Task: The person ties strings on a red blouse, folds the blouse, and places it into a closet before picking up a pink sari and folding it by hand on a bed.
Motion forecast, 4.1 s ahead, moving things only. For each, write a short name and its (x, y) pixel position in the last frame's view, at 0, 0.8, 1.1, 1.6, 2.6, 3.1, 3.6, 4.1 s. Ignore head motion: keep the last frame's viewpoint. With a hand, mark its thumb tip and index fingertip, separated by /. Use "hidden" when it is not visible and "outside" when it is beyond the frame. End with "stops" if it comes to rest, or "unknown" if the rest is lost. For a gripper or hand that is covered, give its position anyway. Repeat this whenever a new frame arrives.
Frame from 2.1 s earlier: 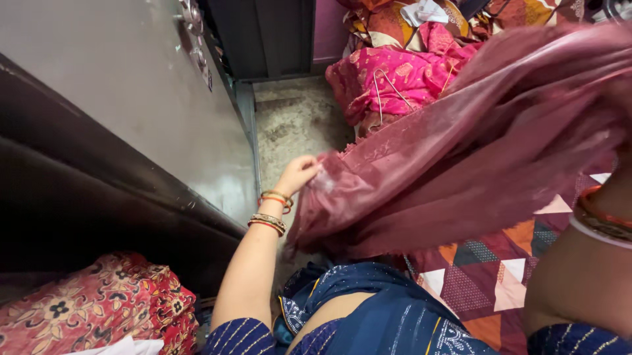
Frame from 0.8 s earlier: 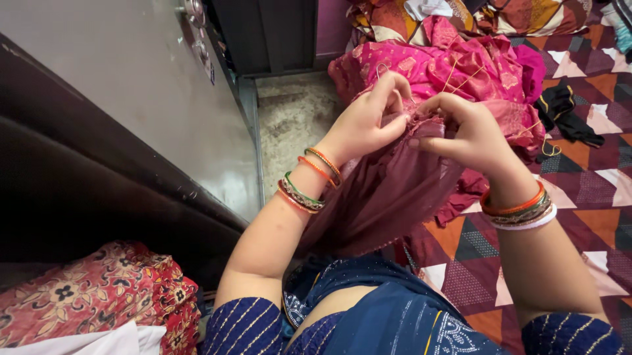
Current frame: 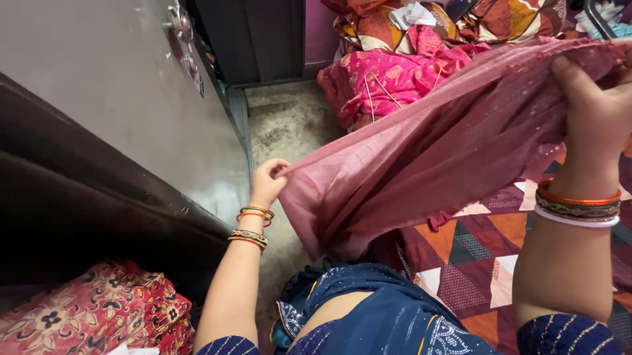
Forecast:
dusty pink sari with lace border: (434, 153) (384, 179) (375, 204) (364, 197) (458, 169) (474, 203) (479, 213) (460, 210)
left hand: (289, 173)/(289, 167) (345, 125)/(356, 132) (380, 140)/(381, 135) (343, 162)/(342, 143) (283, 180)/(283, 175) (292, 171)/(293, 170) (347, 171)/(336, 184) (426, 192)/(435, 187)
right hand: (559, 69)/(582, 56) (408, 147)/(421, 127) (382, 166)/(392, 138) (399, 154)/(405, 134) (591, 119)/(588, 113) unknown

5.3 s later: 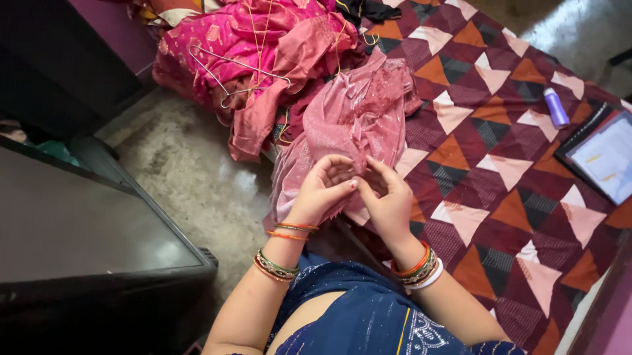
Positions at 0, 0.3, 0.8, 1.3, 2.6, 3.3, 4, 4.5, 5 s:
dusty pink sari with lace border: (346, 138) (357, 146) (360, 143) (364, 133) (358, 127) (363, 140) (368, 144) (374, 150) (375, 145)
left hand: (351, 182)/(349, 165) (369, 181)/(365, 178) (382, 174)/(384, 175) (385, 168)/(395, 169) (343, 157)/(345, 156) (360, 149)/(366, 148) (383, 117)/(384, 117) (361, 93)/(356, 81) (358, 99)/(359, 94)
right hand: (358, 179)/(366, 158) (389, 180)/(388, 169) (397, 183)/(397, 166) (404, 175)/(405, 158) (450, 239)/(445, 217) (480, 234)/(472, 214) (504, 262)/(500, 252) (585, 292)/(591, 286) (588, 291)/(589, 285)

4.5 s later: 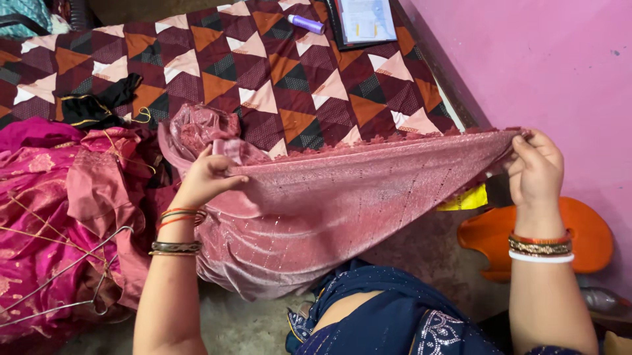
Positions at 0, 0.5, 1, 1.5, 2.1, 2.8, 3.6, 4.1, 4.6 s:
dusty pink sari with lace border: (306, 207) (301, 202) (325, 200) (325, 206) (326, 202) (325, 213) (317, 214) (295, 216) (275, 217)
left hand: (243, 179)/(228, 176) (248, 188)/(244, 184) (328, 186)/(309, 151) (325, 186)/(323, 177) (272, 183)/(266, 185) (262, 206)/(251, 202) (248, 217)/(241, 210) (337, 198)/(334, 190) (358, 216)/(357, 202)
right hand: (517, 139)/(515, 133) (514, 133)/(511, 130) (569, 136)/(564, 132) (579, 135)/(572, 124) (554, 141)/(548, 134) (523, 148)/(518, 144) (505, 149)/(501, 146) (405, 191)/(395, 191) (375, 223)/(365, 225)

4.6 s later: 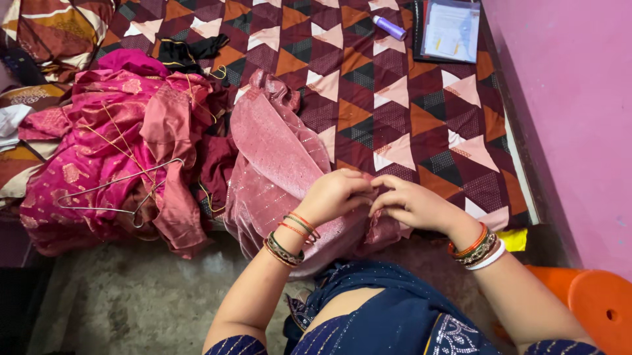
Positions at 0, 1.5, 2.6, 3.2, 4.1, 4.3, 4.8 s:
dusty pink sari with lace border: (291, 182) (298, 184) (297, 175) (315, 176) (374, 203) (377, 203) (362, 197)
left hand: (370, 202)/(373, 189) (308, 154)/(310, 153) (348, 190)/(349, 188) (236, 136)/(231, 132) (300, 229)/(288, 221) (298, 225)/(285, 217) (253, 200)/(248, 202)
right hand: (385, 215)/(374, 214) (422, 221)/(400, 210) (428, 207)/(412, 195) (487, 171)/(471, 163) (561, 104)/(565, 102) (556, 99)/(560, 96) (539, 98)/(537, 92)

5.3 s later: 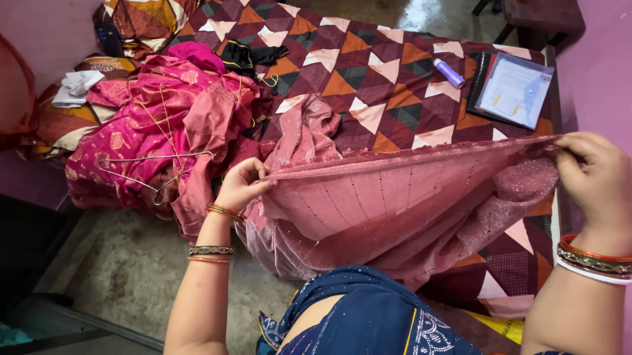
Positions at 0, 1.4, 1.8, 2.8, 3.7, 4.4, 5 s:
dusty pink sari with lace border: (375, 202) (305, 184) (313, 186) (357, 206) (365, 198) (372, 204) (327, 205)
left hand: (271, 184)/(261, 178) (365, 200)/(366, 192) (366, 200)/(366, 188) (329, 162)/(330, 151) (322, 201)/(325, 194) (260, 179)/(255, 177) (357, 188)/(356, 182)
right hand: (560, 152)/(557, 147) (373, 220)/(364, 224) (384, 227)/(371, 220) (523, 199)/(506, 185) (568, 131)/(560, 127) (544, 136)/(539, 134) (374, 197)/(362, 192)

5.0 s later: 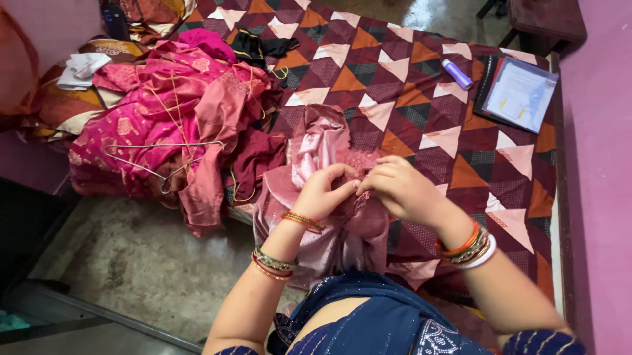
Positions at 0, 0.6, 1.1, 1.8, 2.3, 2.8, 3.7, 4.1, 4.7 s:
dusty pink sari with lace border: (326, 202) (299, 195) (304, 214) (303, 209) (312, 208) (321, 197) (279, 171) (323, 218) (333, 222)
left hand: (357, 187)/(357, 181) (327, 211)/(319, 196) (311, 220)/(310, 211) (313, 238)/(334, 226) (301, 190)/(309, 171) (322, 177)/(339, 174) (203, 146)/(195, 133) (272, 221)/(272, 212) (287, 215)/(289, 204)
right hand: (373, 197)/(361, 190) (348, 203)/(339, 196) (388, 234)/(374, 221) (355, 253)/(342, 240) (391, 235)/(379, 221) (390, 229)/(377, 213) (413, 196)/(398, 188) (414, 192)/(395, 185) (446, 201)/(426, 191)

